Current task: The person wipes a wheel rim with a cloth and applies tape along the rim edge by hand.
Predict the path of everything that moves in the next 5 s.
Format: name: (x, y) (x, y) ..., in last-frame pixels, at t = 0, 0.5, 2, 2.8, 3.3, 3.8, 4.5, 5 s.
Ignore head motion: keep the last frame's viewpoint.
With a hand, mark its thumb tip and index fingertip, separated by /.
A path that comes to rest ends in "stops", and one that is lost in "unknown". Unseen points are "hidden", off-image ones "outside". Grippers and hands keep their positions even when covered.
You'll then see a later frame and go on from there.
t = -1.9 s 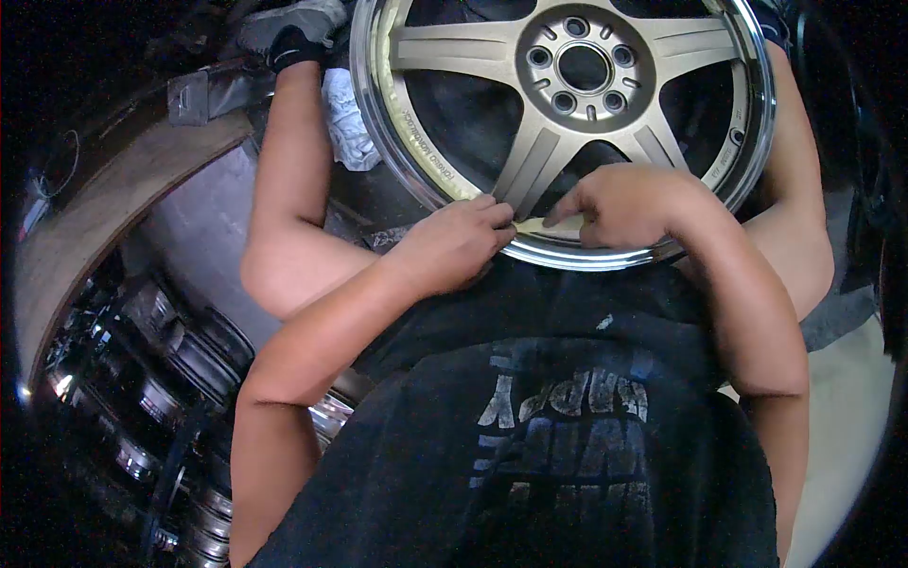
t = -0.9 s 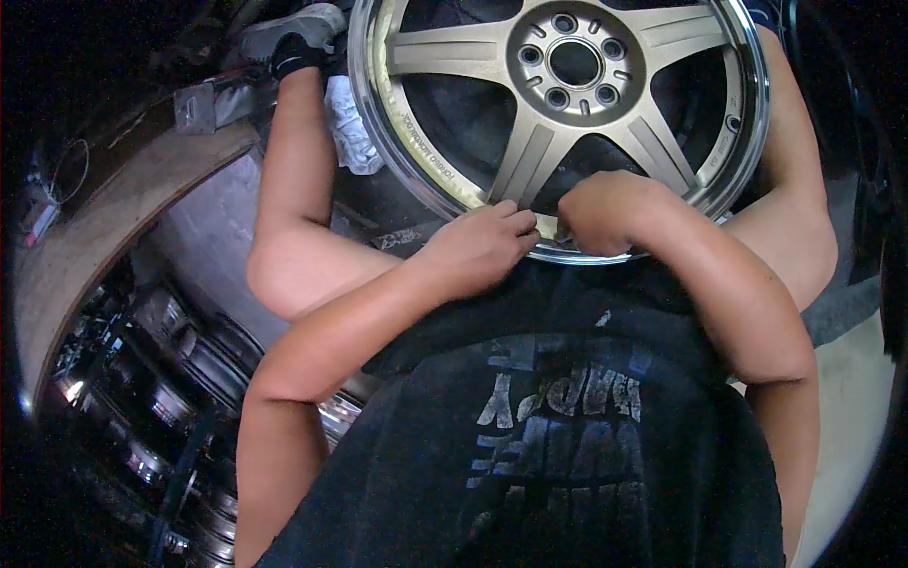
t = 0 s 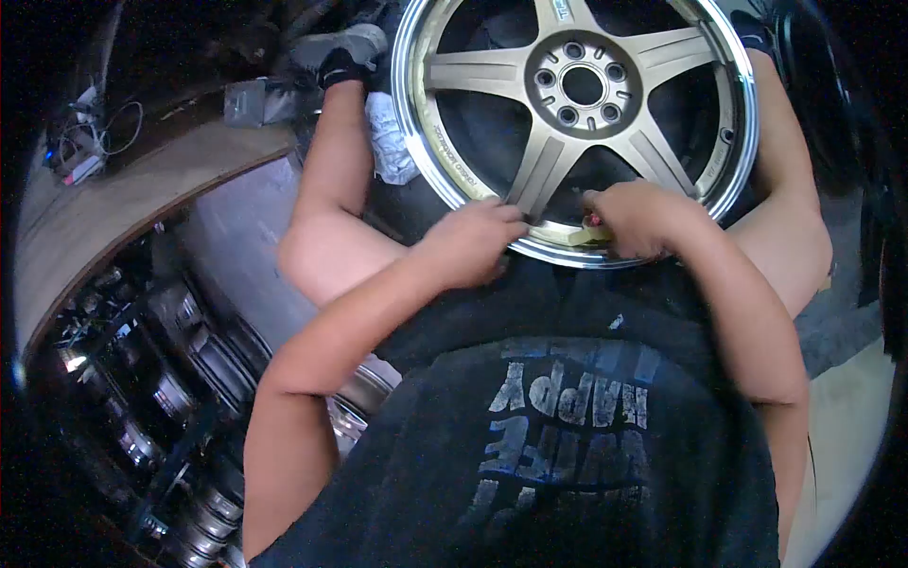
roll of yellow masking tape: (599, 227) hidden (504, 132) (635, 262) (635, 259) (636, 262) (626, 261) (622, 254)
left hand: (500, 261)/(523, 232) (415, 150)/(393, 104) (427, 207)/(441, 178) (462, 247)/(478, 198) (460, 245)/(476, 196) (456, 244)/(477, 197) (496, 272)/(506, 212) (508, 280)/(506, 214)
right hand: (622, 248)/(596, 214) (548, 175)/(527, 167) (524, 128)/(535, 87) (628, 260)/(607, 246) (625, 249)/(601, 237) (623, 256)/(604, 241) (620, 259)/(595, 242) (616, 247)/(593, 229)

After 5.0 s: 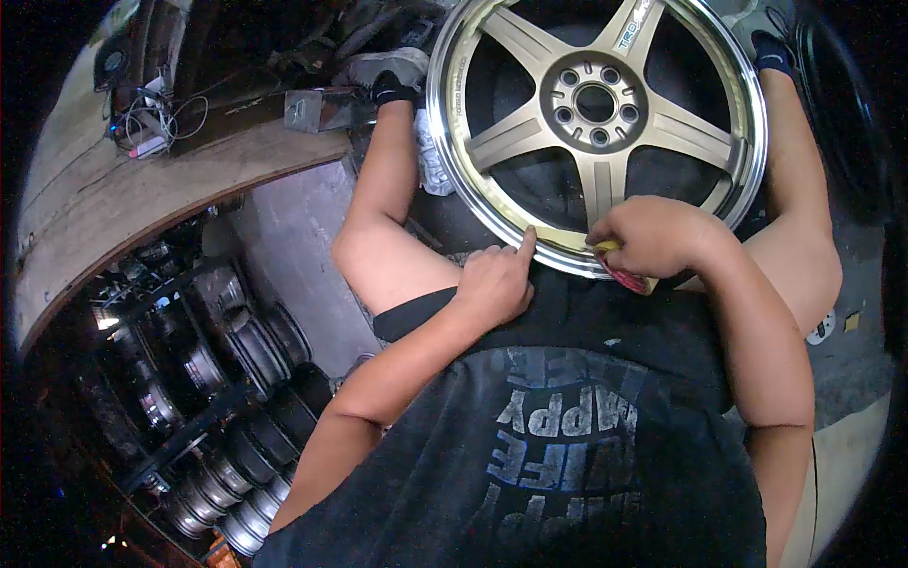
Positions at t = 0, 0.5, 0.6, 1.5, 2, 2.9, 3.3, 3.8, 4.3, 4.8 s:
roll of yellow masking tape: (624, 268) (628, 270) (631, 277) hidden hidden hidden hidden (655, 271) stops
left hand: (524, 289)/(527, 227) (479, 244)/(494, 206) (481, 243)/(501, 205) (502, 260)/(532, 235) (515, 269)/(543, 240) (526, 275)/(554, 245) (541, 285)/(569, 251) (548, 289)/(579, 254) (552, 293)/(582, 256) (560, 295)/(589, 256)
right hand: (616, 261)/(600, 245) (614, 262)/(604, 247) (609, 261)/(600, 247) (606, 249)/(604, 251) (598, 251)/(602, 256) (635, 257)/(618, 260) (634, 254)/(614, 261) (632, 249)/(620, 255) (628, 248)/(624, 251) (620, 254)/(627, 251)

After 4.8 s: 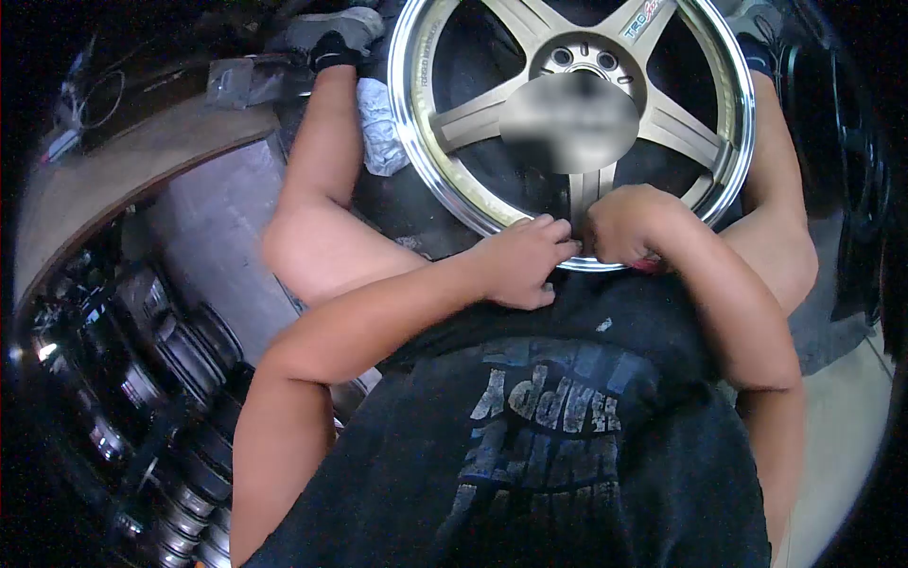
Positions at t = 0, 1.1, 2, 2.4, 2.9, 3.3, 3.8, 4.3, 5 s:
roll of yellow masking tape: (644, 264) (608, 156) (547, 153) (575, 286) (562, 284) (569, 283) (571, 282) (576, 274) (576, 267)
left hand: (540, 290)/(570, 248) (454, 184)/(444, 174) (401, 178)/(428, 140) (406, 179)/(434, 144) (427, 227)/(446, 174) (418, 199)/(441, 169) (411, 211)/(440, 172) (424, 219)/(452, 177) (405, 182)/(434, 145)
right hand: (610, 249)/(612, 244) (616, 118)/(655, 62) (566, 137)/(574, 118) (565, 270)/(555, 245) (547, 279)/(522, 249) (527, 281)/(516, 246) (524, 277)/(507, 240) (533, 269)/(504, 229) (533, 259)/(509, 229)

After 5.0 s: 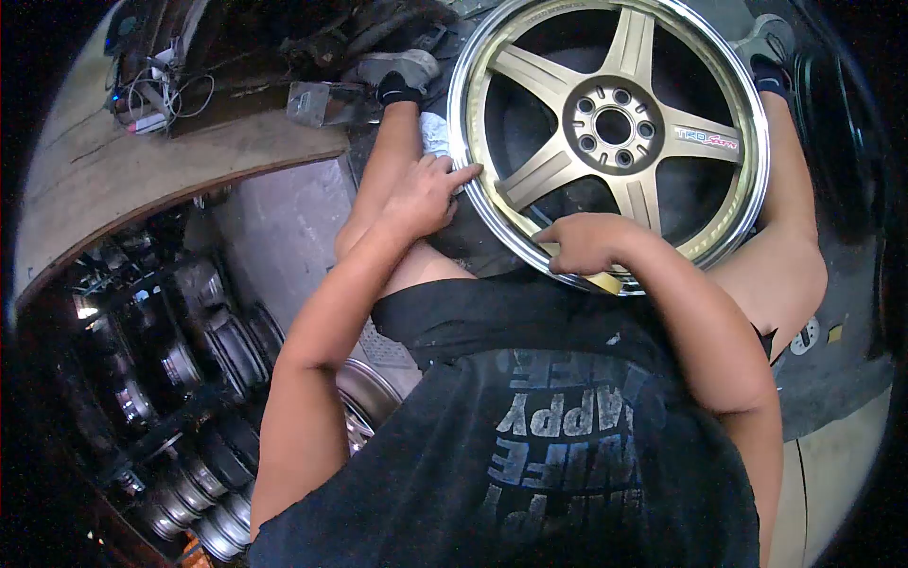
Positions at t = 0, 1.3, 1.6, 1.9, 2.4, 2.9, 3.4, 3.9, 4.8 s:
roll of yellow masking tape: (597, 280) (590, 271) (592, 269) (595, 266) (593, 262) (608, 260) (610, 259) (607, 261) (615, 260)
left hand: (453, 199)/(478, 169) (471, 227)/(497, 207) (477, 230)/(502, 208) (482, 238)/(508, 216) (491, 249)/(517, 225) (497, 258)/(522, 231) (507, 265)/(534, 241) (514, 271)/(540, 246) (529, 280)/(552, 256)
right hand: (556, 268)/(540, 245) (555, 265)/(532, 249) (559, 263)/(534, 253) (559, 259)/(540, 252) (554, 252)/(552, 253) (578, 256)/(572, 259) (575, 255)/(577, 259) (572, 257)/(583, 256) (593, 258)/(591, 258)

